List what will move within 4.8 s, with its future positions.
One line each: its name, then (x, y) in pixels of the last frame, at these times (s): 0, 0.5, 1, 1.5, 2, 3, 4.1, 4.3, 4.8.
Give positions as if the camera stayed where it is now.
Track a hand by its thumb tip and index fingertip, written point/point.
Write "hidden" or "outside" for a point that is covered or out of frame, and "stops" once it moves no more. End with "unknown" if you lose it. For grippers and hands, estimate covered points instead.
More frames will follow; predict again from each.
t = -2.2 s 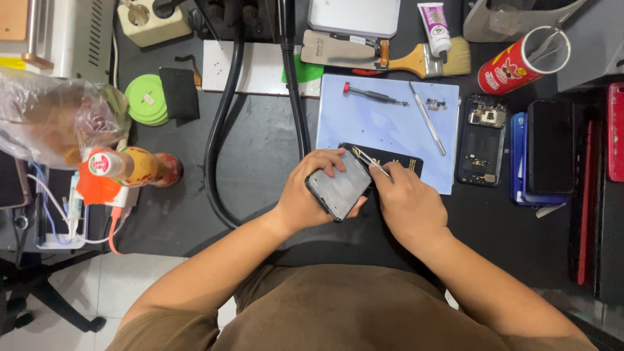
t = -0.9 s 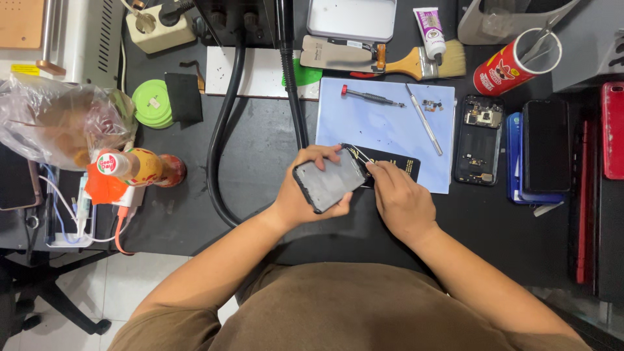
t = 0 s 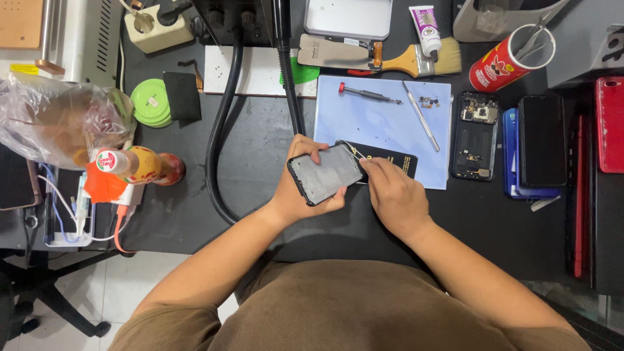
phone midframe with battery and grey metal face: (325, 174) (325, 172) (324, 169) (327, 173) (326, 174) (325, 171) (291, 128) (301, 108) (285, 70)
metal tweezers: (365, 160) (370, 158) (369, 156) (369, 155) (370, 155) (372, 156) (427, 166) (450, 161) (396, 104)
left hand: (342, 190)/(319, 159) (341, 187)/(318, 157) (341, 185)/(316, 155) (345, 190)/(318, 159) (346, 192)/(318, 160) (341, 189)/(316, 158) (254, 127)/(304, 87) (247, 100)/(321, 62) (236, 64)/(283, 18)
right hand: (370, 174)/(365, 160) (375, 176)/(367, 159) (377, 177)/(367, 157) (377, 179)/(369, 158) (378, 181)/(371, 159) (379, 175)/(370, 156) (436, 179)/(421, 165) (454, 171)/(442, 157) (401, 121)/(378, 101)

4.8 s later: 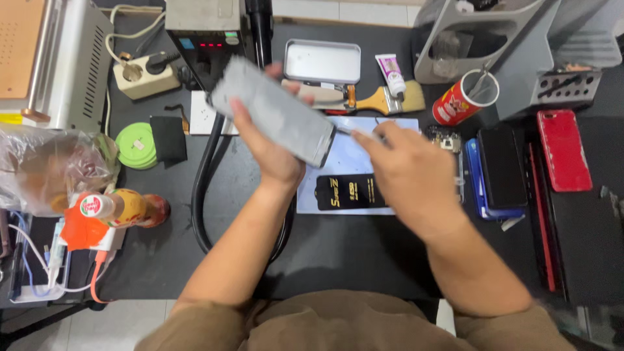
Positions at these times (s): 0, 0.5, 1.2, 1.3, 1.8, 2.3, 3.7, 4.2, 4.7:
phone midframe with battery and grey metal face: (274, 111) (271, 128) (272, 125) (271, 125) (271, 125) (271, 125) (279, 115) stops
metal tweezers: (372, 137) (353, 144) (353, 143) (353, 143) (351, 142) (354, 140) (358, 145) (360, 148) (365, 148)
left hand: (231, 105)/(273, 69) (237, 129)/(274, 100) (242, 123)/(275, 101) (242, 123)/(274, 101) (242, 122)/(274, 101) (241, 118)/(277, 99) (254, 97)/(293, 91) stops
right hand: (378, 152)/(357, 135) (349, 153)/(336, 140) (346, 148)/(335, 136) (346, 147)/(336, 136) (344, 148)/(335, 137) (344, 147)/(336, 138) (344, 147)/(334, 144) (340, 147)/(336, 142) (341, 146)/(340, 144)

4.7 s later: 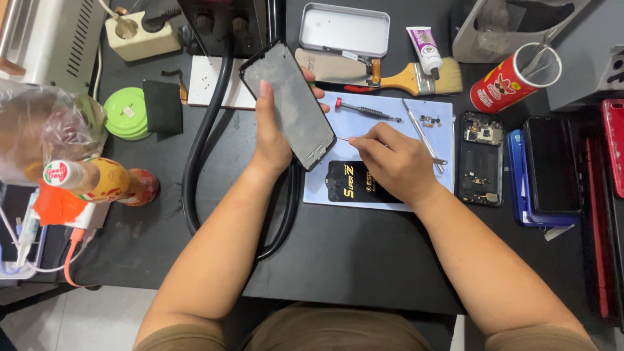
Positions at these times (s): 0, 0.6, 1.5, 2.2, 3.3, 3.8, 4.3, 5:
phone midframe with battery and grey metal face: (289, 104) (287, 106) (289, 106) (290, 106) (297, 110) (365, 171) (386, 191) (368, 179)
metal tweezers: (384, 148) (380, 148) (380, 148) (380, 147) (383, 151) (416, 115) (434, 107) (412, 120)
left hand: (260, 83)/(309, 77) (253, 81)/(309, 74) (251, 78)/(311, 68) (251, 76)/(314, 70) (263, 78)/(320, 73) (368, 209)/(381, 128) (380, 225)/(389, 167) (375, 210)/(375, 154)
right hand: (356, 144)/(355, 142) (353, 144)/(353, 137) (355, 148)/(351, 144) (351, 145)/(349, 141) (351, 150)/(348, 142) (419, 112)/(421, 104) (408, 104)/(411, 97) (388, 123)/(391, 116)

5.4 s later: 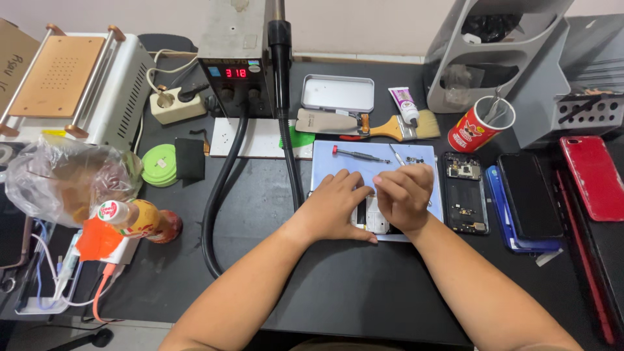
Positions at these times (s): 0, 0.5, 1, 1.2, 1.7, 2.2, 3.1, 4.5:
metal tweezers: (400, 164) (371, 150) (372, 149) (392, 157) (370, 159) (360, 160) (344, 170) (322, 158)
left hand: (372, 244)/(369, 194) (372, 245)/(366, 196) (372, 246)/(367, 197) (378, 217)/(368, 180) (357, 172)/(346, 171) (351, 171)/(344, 161) (343, 173)/(318, 176) (331, 162)/(309, 164)
right hand: (377, 180)/(379, 180) (386, 172)/(399, 173) (396, 166)/(409, 163) (413, 159)/(421, 157) (393, 153)/(385, 151) (379, 156)/(374, 149) (364, 175)/(365, 174) (369, 164)/(378, 147)

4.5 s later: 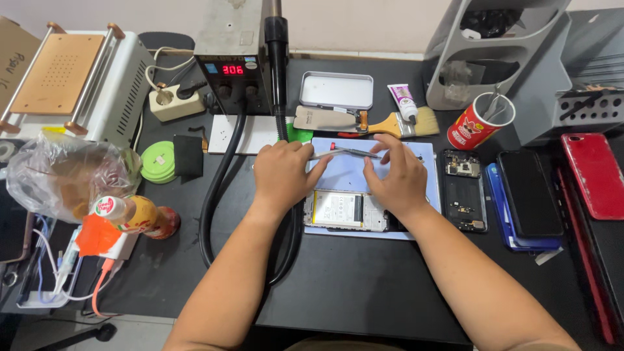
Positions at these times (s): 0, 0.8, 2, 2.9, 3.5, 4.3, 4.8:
right hand: (368, 161)/(377, 145) (351, 189)/(354, 187) (359, 173)/(363, 170) (374, 193)/(374, 190) (380, 179)/(385, 174) (370, 168)/(374, 166) (367, 164)/(371, 162)

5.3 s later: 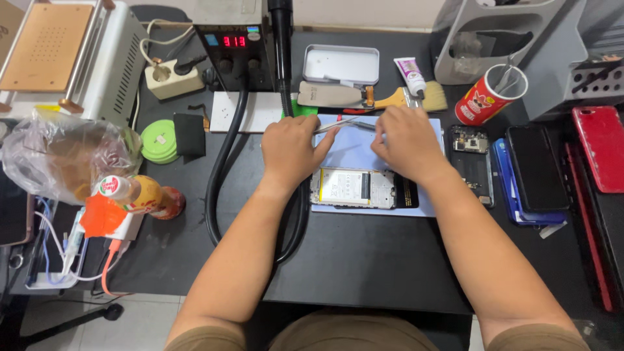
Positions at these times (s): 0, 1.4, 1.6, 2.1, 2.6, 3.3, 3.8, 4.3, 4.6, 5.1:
metal tweezers: (326, 129) (327, 128) (331, 126) (332, 131) (330, 130) (330, 135) (348, 137) (353, 128) (356, 125) (358, 127)
left hand: (337, 130)/(315, 134) (339, 132)/(317, 134) (341, 131)/(318, 133) (341, 136)/(319, 138) (340, 134)/(318, 136) (342, 138)/(319, 140) (341, 145)/(339, 133) (334, 139)/(336, 127) stops
right hand: (376, 139)/(385, 133) (384, 146)/(378, 137) (382, 144)/(375, 135) (376, 141)/(379, 140) (396, 113)/(402, 112) (374, 127)/(386, 99) (362, 136)/(365, 127) (373, 129)/(377, 126) (378, 127)/(378, 123) (380, 130)/(384, 127)

